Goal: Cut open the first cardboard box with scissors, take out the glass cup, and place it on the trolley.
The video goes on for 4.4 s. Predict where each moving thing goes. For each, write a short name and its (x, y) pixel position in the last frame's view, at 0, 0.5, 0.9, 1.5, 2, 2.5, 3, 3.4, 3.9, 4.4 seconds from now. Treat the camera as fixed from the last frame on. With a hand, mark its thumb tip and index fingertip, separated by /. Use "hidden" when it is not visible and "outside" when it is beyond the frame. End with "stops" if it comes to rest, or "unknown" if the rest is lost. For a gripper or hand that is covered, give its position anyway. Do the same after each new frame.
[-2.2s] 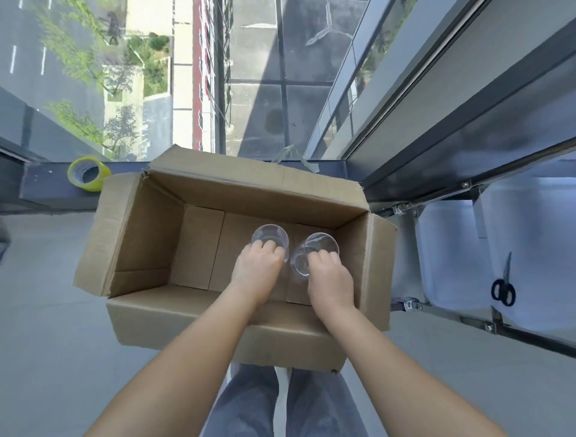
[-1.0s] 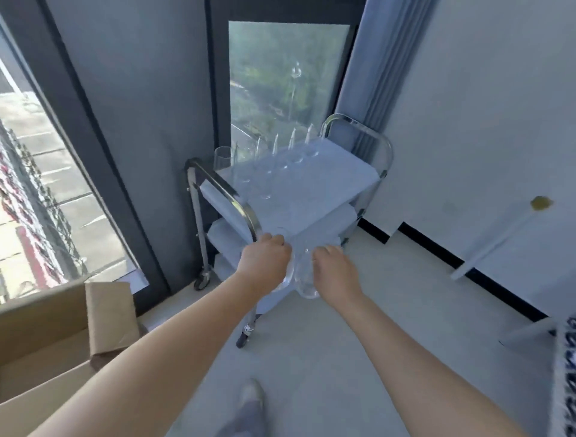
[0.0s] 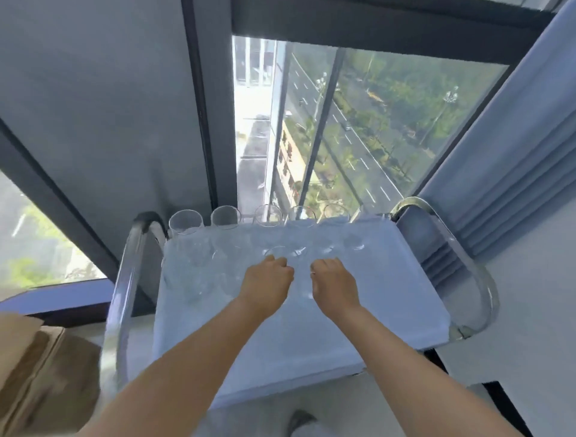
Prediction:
clear glass cup: (314, 271) (303, 264) (300, 263) stops
clear glass cup: (362, 230) (362, 230) (362, 230) (362, 230) (360, 227) (346, 260) (332, 258) (336, 259) (313, 273) (313, 273)
left hand: (285, 269)/(283, 275) (276, 295)/(277, 284) (272, 295)/(273, 285) (348, 238)/(343, 238) (347, 232)/(345, 230) (328, 246)/(328, 233) (310, 252)/(309, 236) (314, 262)/(308, 244) (280, 278)/(277, 257) (29, 402)/(41, 377)
right hand: (322, 270)/(316, 267) (315, 261)/(309, 260) (309, 256)/(306, 258) (372, 228)/(387, 217) (359, 219)/(378, 203) (344, 257)/(363, 235) (327, 256)/(347, 232) (330, 257)/(349, 241) (308, 255)/(316, 229) (70, 383)/(83, 355)

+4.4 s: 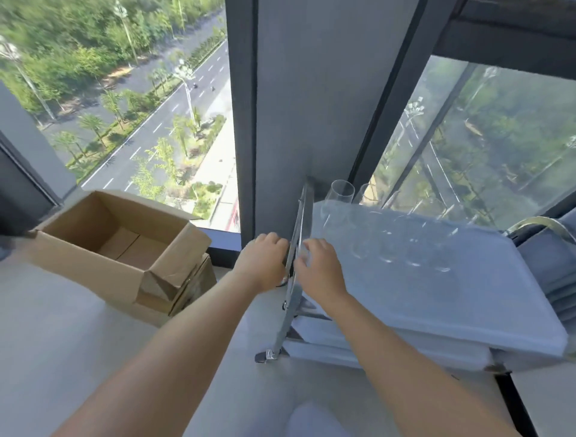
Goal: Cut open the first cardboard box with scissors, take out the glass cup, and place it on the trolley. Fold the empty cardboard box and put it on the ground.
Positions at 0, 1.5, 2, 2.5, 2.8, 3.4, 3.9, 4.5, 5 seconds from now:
brown cardboard box: (121, 245) (121, 245) (121, 245) (121, 245) (121, 245) (148, 263) (130, 269) (150, 259) (152, 252)
black-handled scissors: hidden (295, 296) (295, 302) (252, 284) (185, 251) (121, 254) (114, 218) (158, 210) (142, 266)
left hand: (280, 256)/(282, 247) (258, 291)/(267, 287) (261, 296)/(269, 290) (231, 273)/(238, 269) (169, 258)/(172, 253) (91, 260)/(99, 255) (94, 230)/(86, 220) (82, 265)/(97, 234) (79, 238)/(67, 223)
right hand: (301, 254)/(303, 243) (289, 302)/(294, 303) (290, 309)/(296, 308) (245, 292)/(248, 292) (183, 256)/(200, 252) (124, 257)/(131, 251) (109, 227)/(116, 219) (158, 214)/(165, 205) (131, 281)/(142, 269)

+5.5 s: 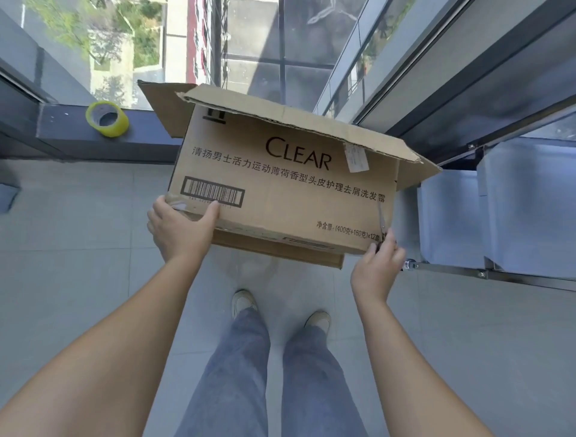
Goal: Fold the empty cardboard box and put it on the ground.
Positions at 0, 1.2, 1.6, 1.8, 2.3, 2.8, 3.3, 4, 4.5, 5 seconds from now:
brown cardboard box: (288, 176) (276, 229) (272, 212) (276, 209) stops
black-handled scissors: (382, 230) (385, 165) (370, 155) (292, 202) (212, 214) (106, 187) (137, 175) (137, 194) (129, 220) (156, 191)
left hand: (214, 199)/(167, 196) (207, 152)/(166, 133) (221, 194)/(197, 166) (261, 195)/(263, 200) (185, 204)/(179, 208) (120, 195)/(120, 212) (128, 182)/(124, 199) (122, 205)/(122, 214) (115, 232)/(115, 245) (159, 227)/(157, 208)
right hand: (375, 246)/(391, 230) (392, 179)/(394, 167) (378, 171)/(384, 152) (295, 218)/(293, 197) (232, 237)/(230, 221) (126, 255)/(120, 252) (184, 205)/(183, 163) (183, 215)/(181, 172) (186, 214)/(181, 175) (143, 204)/(137, 229)

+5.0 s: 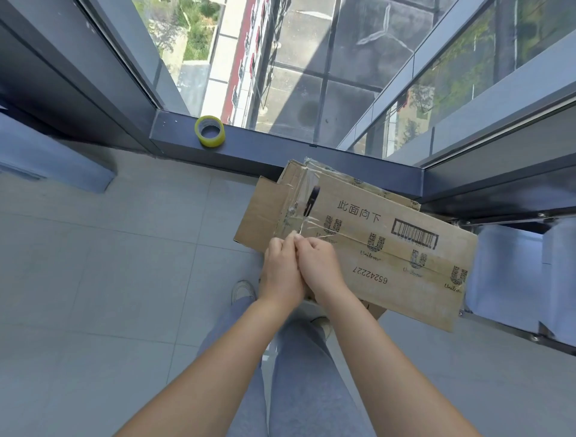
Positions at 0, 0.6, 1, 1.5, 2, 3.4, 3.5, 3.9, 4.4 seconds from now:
black-handled scissors: (303, 225) (311, 220) (313, 217) (306, 214) (323, 227) (426, 269) (437, 273) (467, 284) (472, 286)
left hand: (300, 254)/(295, 237) (292, 250)/(280, 240) (308, 246)/(283, 230) (336, 259)/(278, 230) (335, 262)/(277, 232) (432, 308)/(395, 259) (433, 308)/(394, 259) (431, 308)/(393, 260) (463, 322)/(437, 263)
right hand: (293, 235)/(291, 256) (315, 228)/(318, 238) (323, 225)/(324, 226) (327, 218)/(319, 218) (347, 240)/(338, 230) (447, 276)/(437, 268) (465, 283)/(451, 276) (498, 302)/(483, 294) (500, 305)/(486, 291)

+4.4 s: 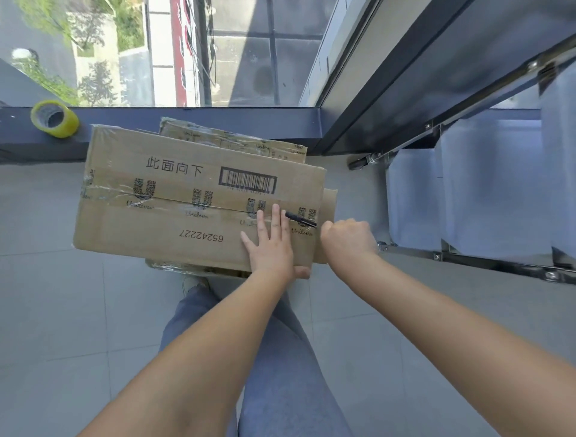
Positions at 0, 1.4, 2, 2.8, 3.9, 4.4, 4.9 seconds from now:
brown cardboard box: (200, 203) (205, 204) (204, 204) (205, 204) (203, 204) (202, 207) (198, 217)
black-handled scissors: (313, 224) (328, 214) (341, 216) (332, 221) (336, 244) (327, 230) (333, 245)
left hand: (315, 265)/(280, 208) (294, 214)/(310, 179) (307, 222)/(310, 176) (306, 241)/(315, 176) (307, 258)/(280, 216) (290, 280)/(279, 212) (286, 273)/(283, 232)
right hand: (340, 237)/(330, 226) (328, 220)/(327, 232) (336, 222)/(341, 239) (335, 232)/(334, 235) (330, 249)/(331, 268) (322, 235)/(321, 254) (330, 255)/(337, 270)

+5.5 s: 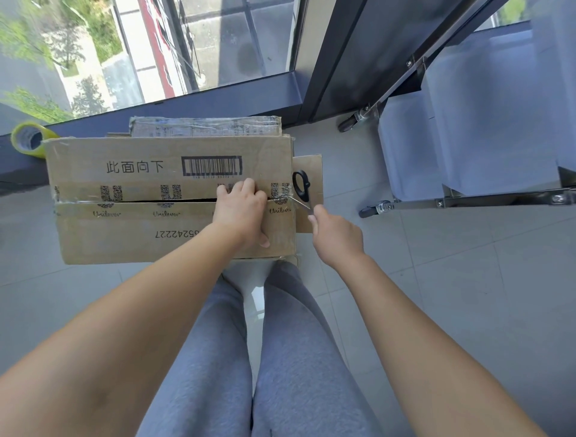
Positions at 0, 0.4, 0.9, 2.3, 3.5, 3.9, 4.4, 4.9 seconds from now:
black-handled scissors: (306, 204) (315, 209) (311, 183) (313, 185) (307, 195) (300, 209) (338, 192) (349, 184)
left hand: (271, 241)/(259, 201) (271, 236)/(258, 196) (287, 217)/(264, 187) (277, 195)/(268, 133) (268, 180)/(273, 144) (275, 189)/(273, 149) (303, 176)/(281, 159) (339, 170)/(344, 194)
right hand: (314, 211)/(320, 220) (315, 217)/(323, 231) (310, 191)/(315, 207) (311, 194)/(316, 211) (308, 204)/(314, 219) (304, 217)/(311, 233) (336, 204)/(335, 209) (350, 192)/(339, 192)

